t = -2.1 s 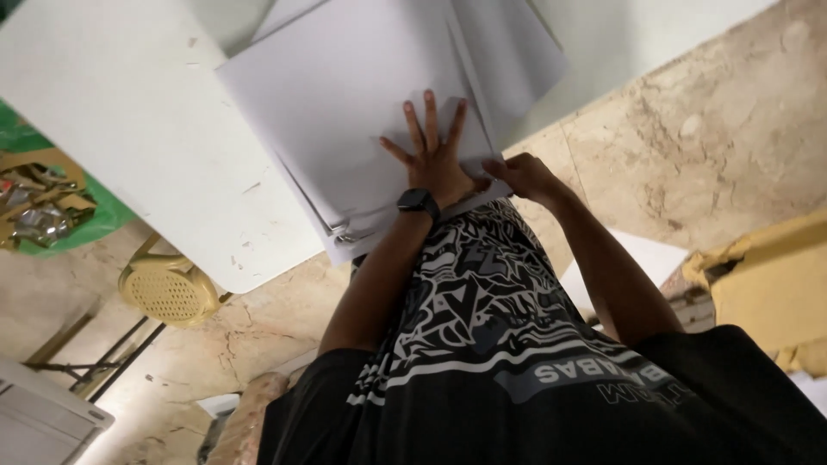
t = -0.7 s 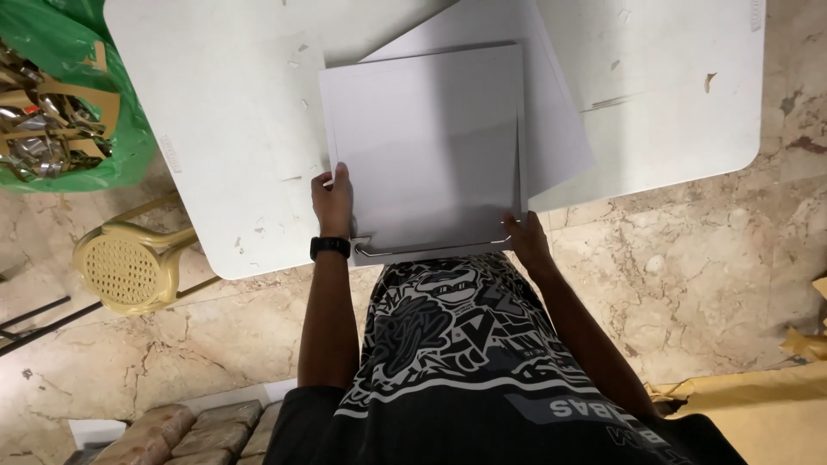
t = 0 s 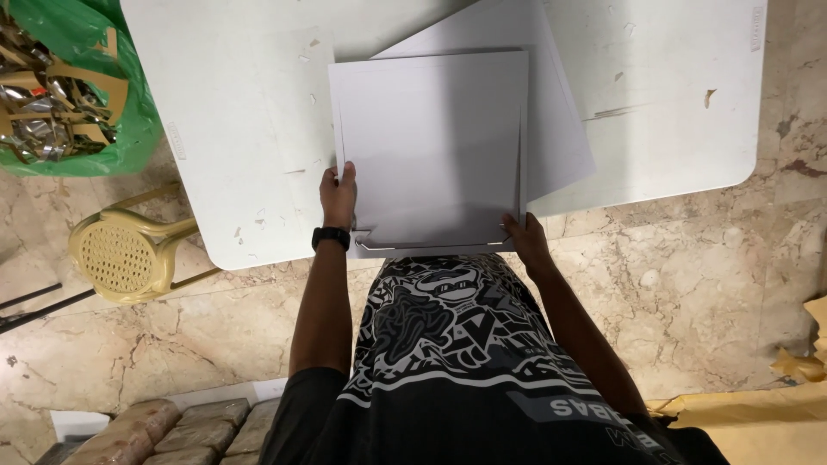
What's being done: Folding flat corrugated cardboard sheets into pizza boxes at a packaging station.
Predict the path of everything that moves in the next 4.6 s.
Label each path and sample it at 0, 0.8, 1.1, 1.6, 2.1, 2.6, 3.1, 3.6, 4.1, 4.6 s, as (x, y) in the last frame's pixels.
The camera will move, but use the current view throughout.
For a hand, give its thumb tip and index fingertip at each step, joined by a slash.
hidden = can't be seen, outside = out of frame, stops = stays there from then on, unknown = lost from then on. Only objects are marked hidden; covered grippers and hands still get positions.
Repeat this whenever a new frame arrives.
white die-cut cardboard blanks: (433, 152) (434, 188) (376, 175) (413, 149) stops
white cardboard trim frame: (433, 154) (434, 188) (376, 175) (413, 149) stops
left hand: (347, 164)/(348, 172) (412, 237)/(386, 232) (475, 156)/(467, 181) (493, 128)/(504, 121) (495, 188)/(477, 136) (514, 189)/(463, 126) (511, 185)/(463, 126) (507, 181)/(461, 126) (503, 183)/(460, 127) (504, 213)/(486, 141)
right hand: (498, 215)/(505, 223) (590, 204)/(731, 190) (558, 221)/(553, 212) (519, 204)/(510, 213) (505, 214)/(508, 224) (511, 216)/(514, 233) (507, 215)/(518, 225) (502, 207)/(525, 221) (502, 202)/(524, 219) (524, 200)/(511, 222)

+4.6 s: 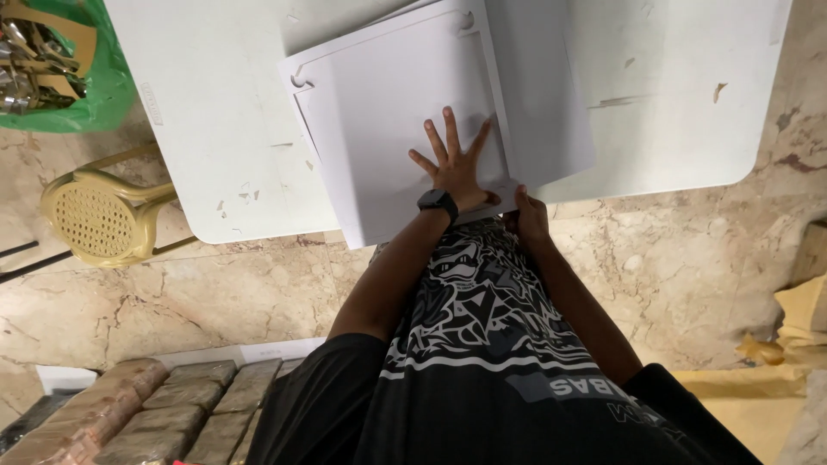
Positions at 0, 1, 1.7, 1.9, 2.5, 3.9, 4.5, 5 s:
white die-cut cardboard blanks: (403, 123) (400, 131) (406, 128) (409, 129) (429, 123) (424, 127) (427, 129) (432, 128)
white cardboard trim frame: (403, 123) (400, 130) (405, 128) (409, 130) (429, 123) (424, 127) (427, 129) (432, 129)
left hand: (499, 199)/(486, 122) (505, 201)/(492, 130) (348, 212)/(336, 210) (351, 222)/(341, 222) (392, 212)/(377, 223) (411, 237)/(418, 246) stops
right hand: (520, 185)/(505, 207) (487, 191)/(494, 220) (497, 187)/(519, 179) (507, 182)/(530, 172) (391, 225)/(419, 227) (388, 241)/(417, 235) stops

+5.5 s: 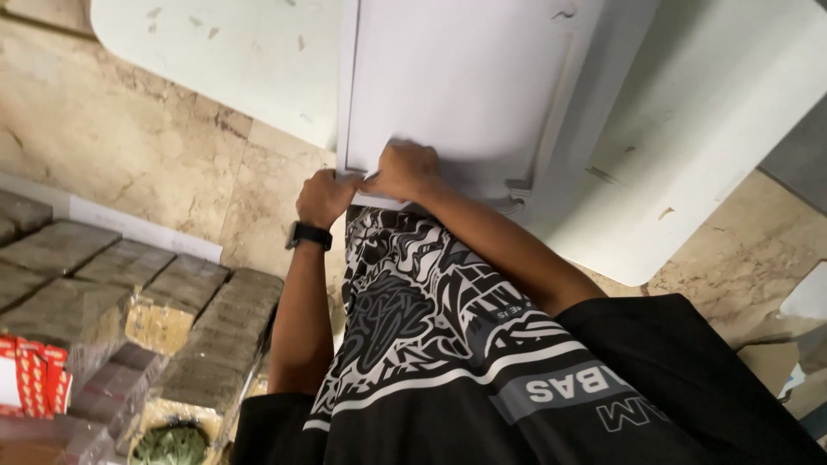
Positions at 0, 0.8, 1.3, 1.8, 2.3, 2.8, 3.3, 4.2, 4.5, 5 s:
left hand: (367, 178)/(345, 182) (350, 185)/(331, 177) (348, 183)/(336, 171) (361, 183)/(338, 170) (339, 177)/(324, 168) (343, 166)/(316, 138) (360, 3)/outside outside outside (357, 5)/outside
right hand: (351, 183)/(388, 183) (378, 179)/(389, 171) (499, 214)/(521, 171) (504, 222)/(520, 182) (528, 231)/(543, 189) (512, 227)/(521, 188) (516, 228)/(519, 191) (509, 223)/(517, 187) (509, 224)/(520, 184) (529, 231)/(536, 191)

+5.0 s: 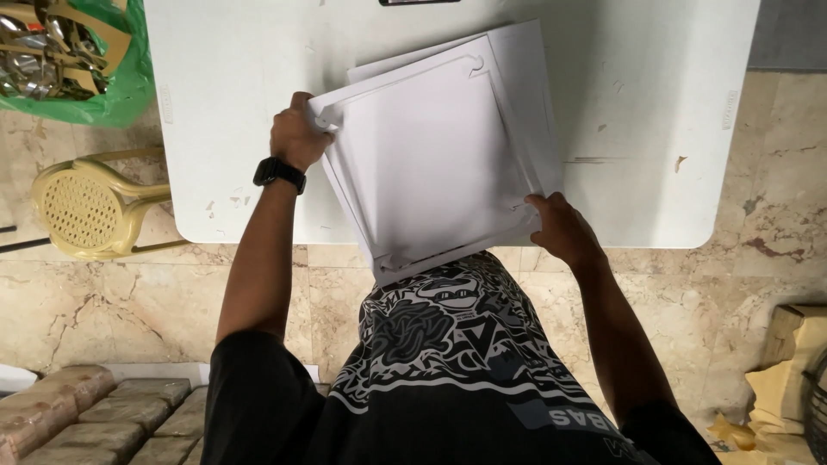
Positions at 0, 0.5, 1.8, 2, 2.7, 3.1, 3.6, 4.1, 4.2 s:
white cardboard trim frame: (424, 155) (433, 133) (158, 81) (172, 61) (563, 72) (700, 49) (642, 75) (633, 71) (634, 72)
left hand: (328, 139)/(311, 102) (309, 110)/(303, 60) (2, 16)/outside (25, 2)/outside outside outside (558, 28)/outside (551, 18)/outside (556, 17)/outside
right hand: (537, 236)/(527, 201) (543, 236)/(538, 195) (275, 209)/(275, 170) (306, 211)/(314, 172) (627, 248)/(644, 199) (754, 192)/(770, 148) (707, 190)/(715, 151) stops

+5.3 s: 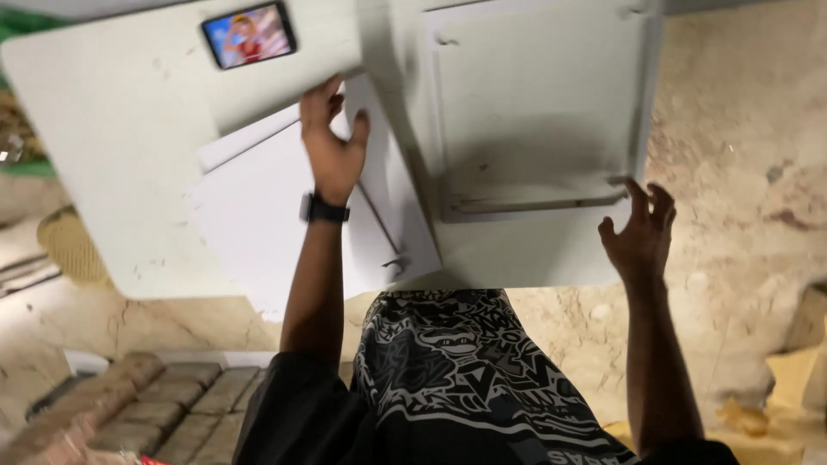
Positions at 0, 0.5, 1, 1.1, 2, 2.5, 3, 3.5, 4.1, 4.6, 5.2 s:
white die-cut cardboard blanks: (295, 213) (295, 213) (254, 224) (247, 221) (247, 278) (112, 227) (107, 150) (109, 124) stops
stack of white cardboard sheets: (326, 191) (326, 191) (326, 191) (326, 191) (326, 191) (326, 191) (326, 191) (326, 191) (323, 182) (326, 183) (290, 197)
left hand: (359, 114)/(341, 77) (226, 266)/(210, 266) (202, 247)/(224, 247) (194, 245)/(210, 239) (178, 263)/(167, 240) (79, 235)/(74, 228) (70, 154)/(71, 152) (87, 157)/(80, 149) (120, 189)/(79, 177) (270, 273)/(257, 237) (227, 257)/(223, 237)
right hand: (610, 219)/(628, 182) (427, 256)/(428, 235) (347, 216)/(358, 203) (341, 217)/(357, 208) (312, 273)/(321, 258) (201, 236)/(212, 215) (157, 159)/(183, 145) (160, 130)/(192, 117) (381, 202)/(383, 192) (423, 237)/(442, 236) (360, 275)/(389, 264)

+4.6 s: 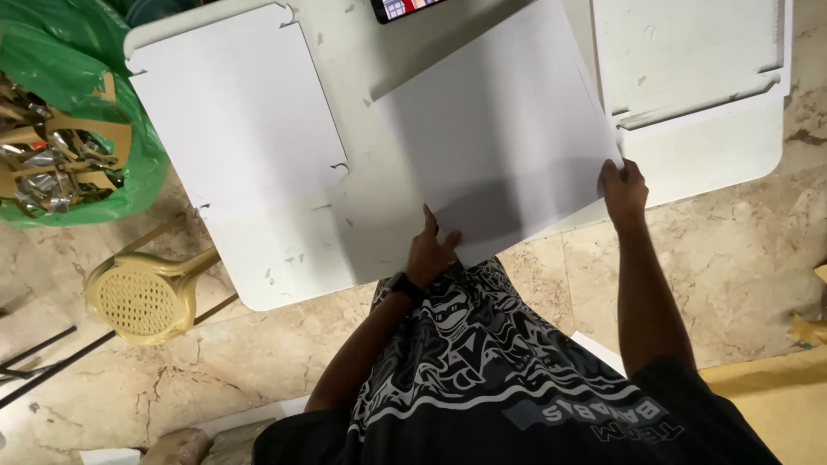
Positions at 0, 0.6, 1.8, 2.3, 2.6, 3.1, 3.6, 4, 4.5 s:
stack of white cardboard sheets: (498, 129) (469, 149) (474, 150) (473, 149) (472, 147) (478, 152) (481, 167) (464, 156) (470, 157)
left hand: (460, 231)/(424, 205) (417, 222)/(390, 211) (424, 231)/(401, 227) (425, 230)/(403, 227) (424, 232)/(400, 230) (600, 382)/(621, 383) (579, 400)/(598, 403) (412, 251)/(426, 246) (427, 264)/(406, 249)
right hand: (606, 162)/(614, 163) (554, 213)/(570, 201) (597, 110)/(607, 110) (597, 111)/(605, 112) (601, 110)/(614, 105) (573, 182)/(583, 161) (558, 204)/(588, 175) (551, 210)/(584, 186) (554, 207)/(584, 184)

